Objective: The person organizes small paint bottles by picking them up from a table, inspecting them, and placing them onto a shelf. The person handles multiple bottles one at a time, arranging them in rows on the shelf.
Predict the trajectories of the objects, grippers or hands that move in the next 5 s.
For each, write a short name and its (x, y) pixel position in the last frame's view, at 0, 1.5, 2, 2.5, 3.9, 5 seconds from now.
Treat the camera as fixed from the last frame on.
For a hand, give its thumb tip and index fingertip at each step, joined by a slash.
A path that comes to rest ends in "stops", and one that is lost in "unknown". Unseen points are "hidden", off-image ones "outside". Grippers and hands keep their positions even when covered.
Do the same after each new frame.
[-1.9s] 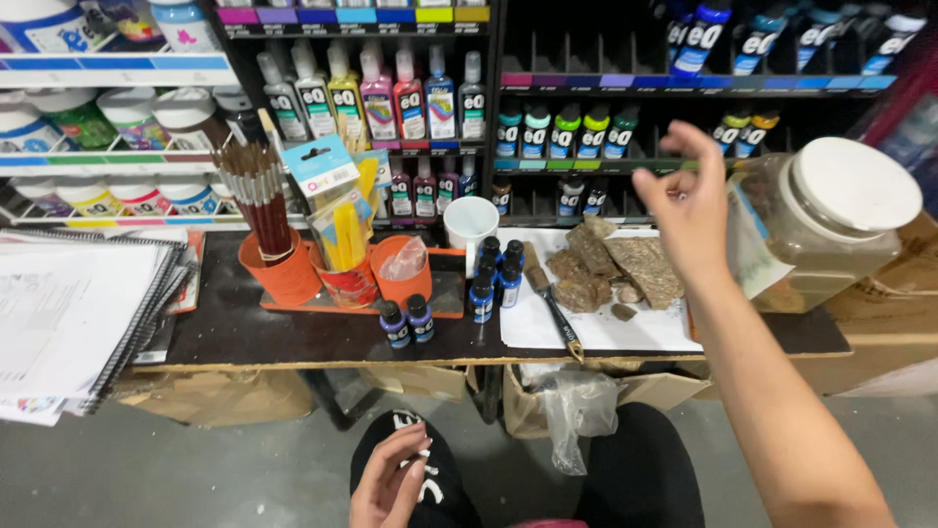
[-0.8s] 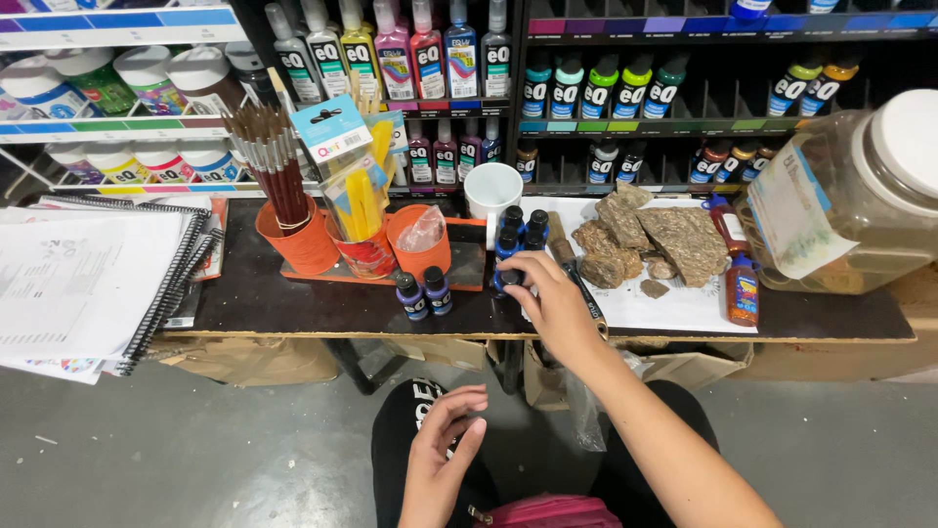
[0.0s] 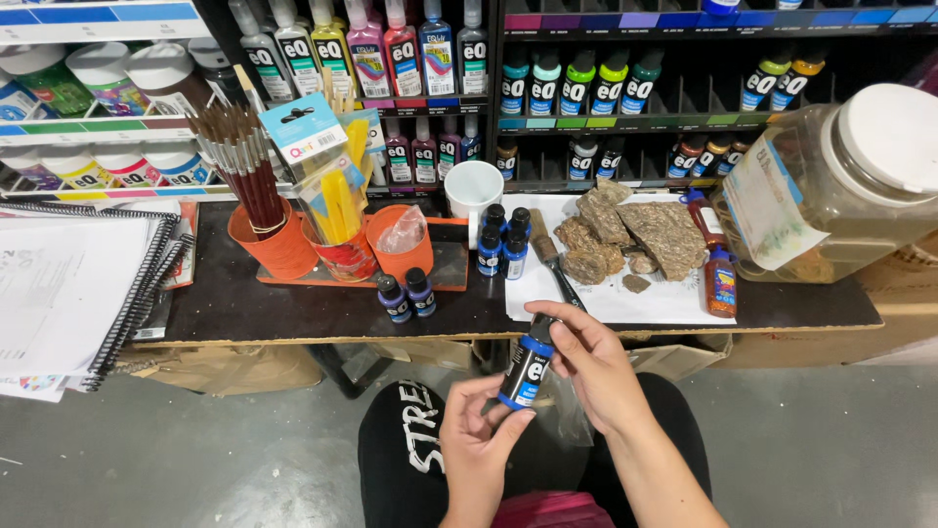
small blue paint bottle: (528, 367) (539, 377) (539, 380) (542, 381) (542, 373) (549, 375)
left hand: (531, 411)/(502, 385) (556, 424)/(521, 397) (558, 426)/(522, 393) (560, 425)/(526, 396) (553, 414)/(521, 381) (568, 421)/(525, 391)
right hand: (553, 324)/(529, 309) (545, 335)/(536, 326) (545, 339)/(535, 328) (548, 341)/(538, 329) (551, 332)/(537, 334) (568, 327)/(540, 326)

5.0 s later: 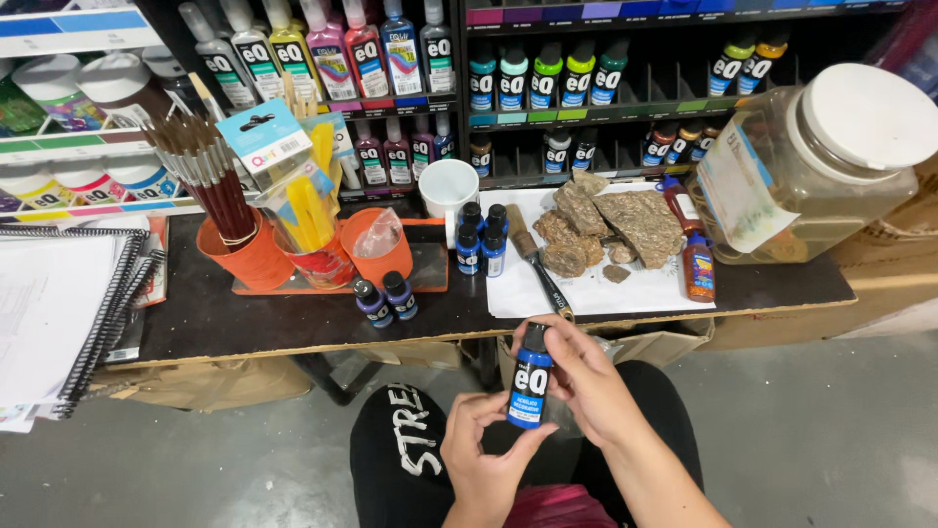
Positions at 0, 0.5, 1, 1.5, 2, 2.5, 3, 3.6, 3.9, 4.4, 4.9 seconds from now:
small blue paint bottle: (531, 380) (533, 383) (542, 388) (552, 375) (547, 375) (545, 381) (543, 385) (538, 388) stops
left hand: (552, 425)/(507, 398) (552, 423)/(512, 399) (254, 298)/(243, 291) (282, 285)/(262, 279) (290, 278)/(267, 274) (295, 285)/(270, 275) stops
right hand: (547, 330)/(519, 330) (534, 357)/(514, 351) (549, 358)/(527, 357) (565, 350)/(539, 348) (555, 349)/(532, 352) (553, 355)/(532, 357) (551, 360)/(529, 360) (548, 364)/(527, 364) stops

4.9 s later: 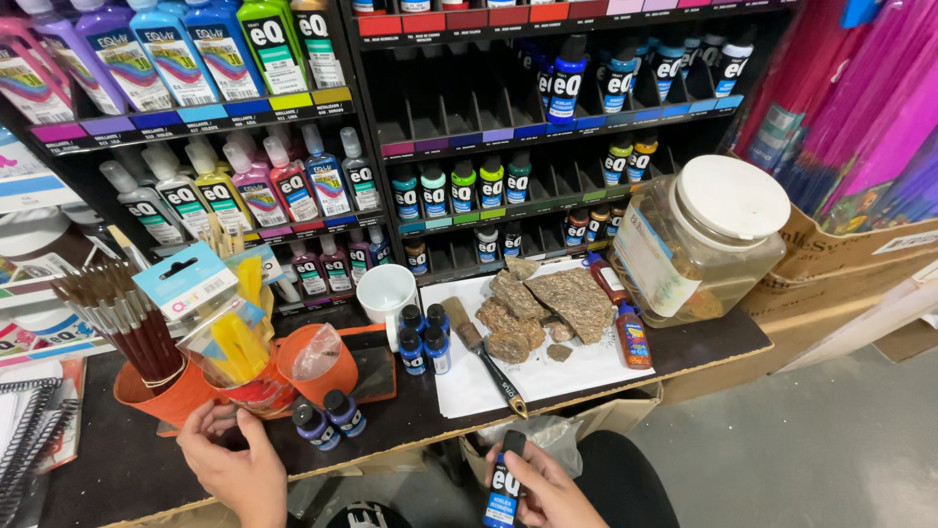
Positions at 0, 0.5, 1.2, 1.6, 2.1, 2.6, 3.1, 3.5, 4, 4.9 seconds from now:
small blue paint bottle: (504, 484) (526, 453) (555, 411) (604, 260) (623, 81) (618, 78) hidden hidden hidden hidden
small blue paint bottle: (437, 351) (437, 351) (437, 351) (437, 351) (437, 351) (437, 351) (437, 351) (437, 351) (445, 353) (485, 396)
right hand: (508, 453)/(490, 459) (542, 408)/(513, 429) (569, 368)/(555, 370) (641, 255)/(635, 247) (629, 85)/(642, 70) (592, 72)/(609, 41) (595, 91)/(608, 44) (542, 176)/(540, 171) (437, 361)/(445, 335) (498, 373)/(489, 332)

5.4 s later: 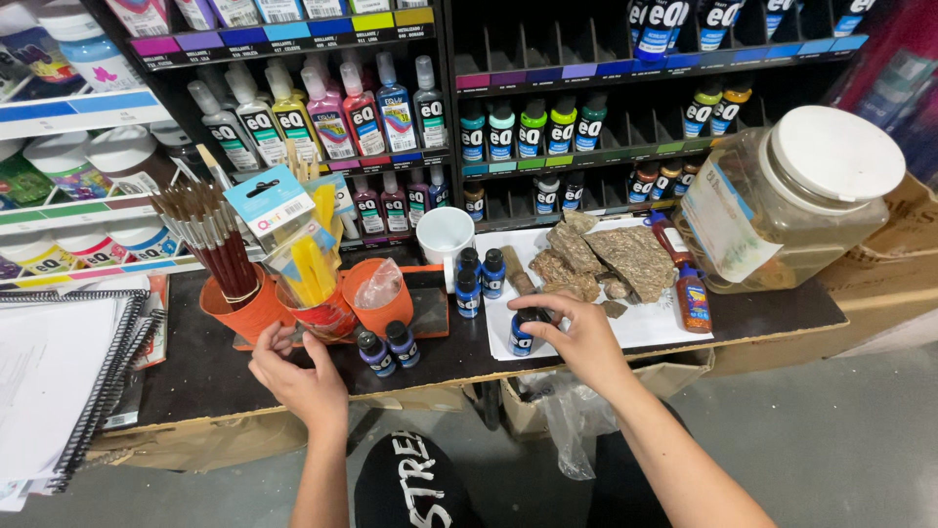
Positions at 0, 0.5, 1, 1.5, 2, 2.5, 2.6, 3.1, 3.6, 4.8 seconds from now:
small blue paint bottle: (523, 331) (549, 285) (711, 21) (686, 13) hidden hidden hidden hidden hidden hidden
small blue paint bottle: (467, 293) (467, 293) (467, 293) (467, 293) (467, 293) (467, 293) (467, 293) (462, 298) (488, 319) (738, 8)
right hand: (513, 328)/(511, 299) (536, 301)/(536, 270) (693, 33)/outside (688, 36)/(699, 5) (692, 0)/(672, 10) (527, 234)/(524, 204) (496, 280)/(483, 256) (464, 300)/(456, 272) (493, 279)/(471, 280) outside

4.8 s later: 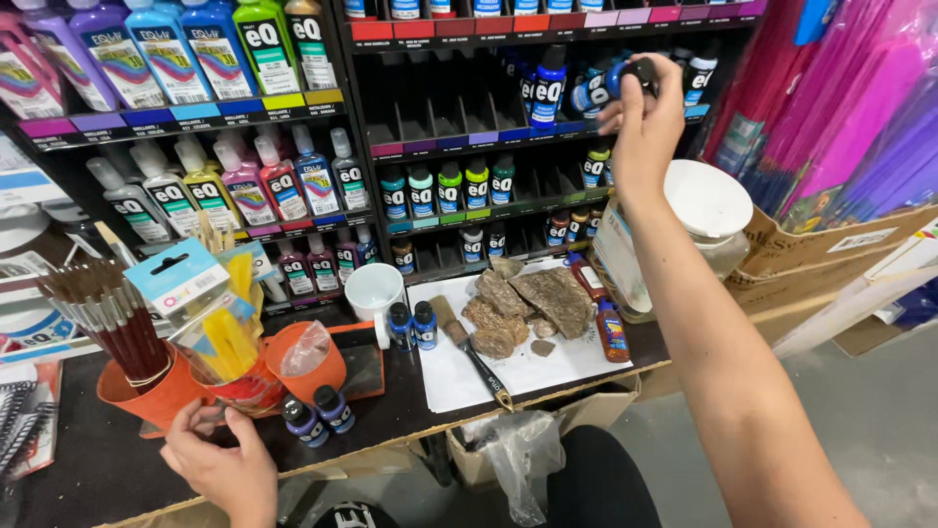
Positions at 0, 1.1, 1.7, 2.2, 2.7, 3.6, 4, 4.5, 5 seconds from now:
small blue paint bottle: (608, 85) (573, 78) hidden hidden hidden hidden hidden hidden hidden
small blue paint bottle: (425, 326) (425, 326) (425, 326) (445, 312) (615, 99) (572, 87) hidden hidden hidden
small blue paint bottle: (400, 326) (400, 326) (400, 326) (400, 326) (400, 326) (400, 326) (400, 326) (399, 324) (416, 337)
right hand: (632, 75)/(636, 66) (583, 116)/(562, 96) (439, 313)/(437, 273) (445, 316)/(449, 306) (597, 110)/(619, 86) (579, 118)/(572, 98) (572, 133)/(556, 101) (406, 337)/(405, 304) (415, 329)/(432, 306)

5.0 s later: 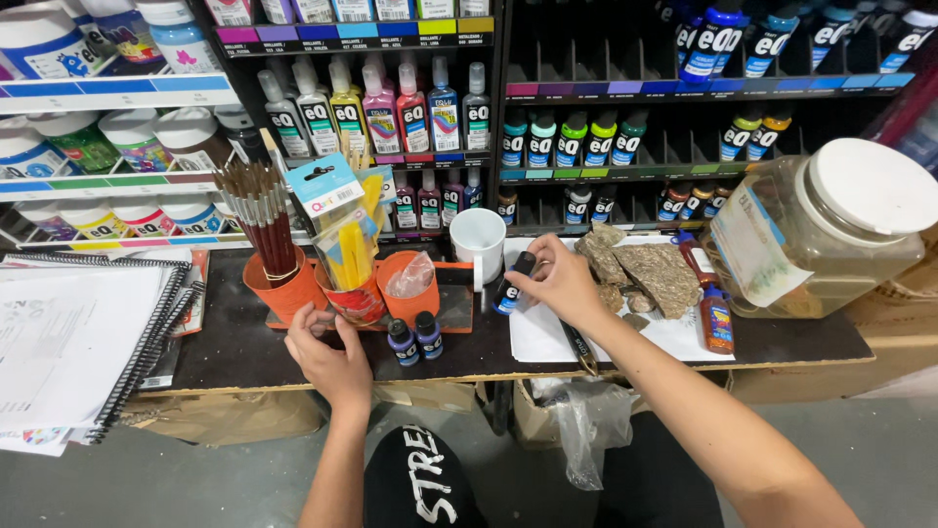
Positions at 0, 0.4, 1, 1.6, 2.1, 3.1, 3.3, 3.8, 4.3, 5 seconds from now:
small blue paint bottle: (513, 285) (532, 282) (785, 42) (756, 43) (740, 48) stops
small purple paint bottle: (428, 336) (428, 336) (428, 336) (428, 336) (428, 336) (436, 345) (487, 325) (572, 331) (570, 331) (580, 365)
right hand: (511, 278)/(531, 259) (526, 269)/(550, 256) (772, 38)/(835, 22) (743, 48)/(792, 21) (742, 92)/(761, 38) (435, 354)/(431, 323) (476, 340)/(489, 313) (582, 310)/(578, 304) (582, 305)/(567, 295) (601, 346)/(606, 340)

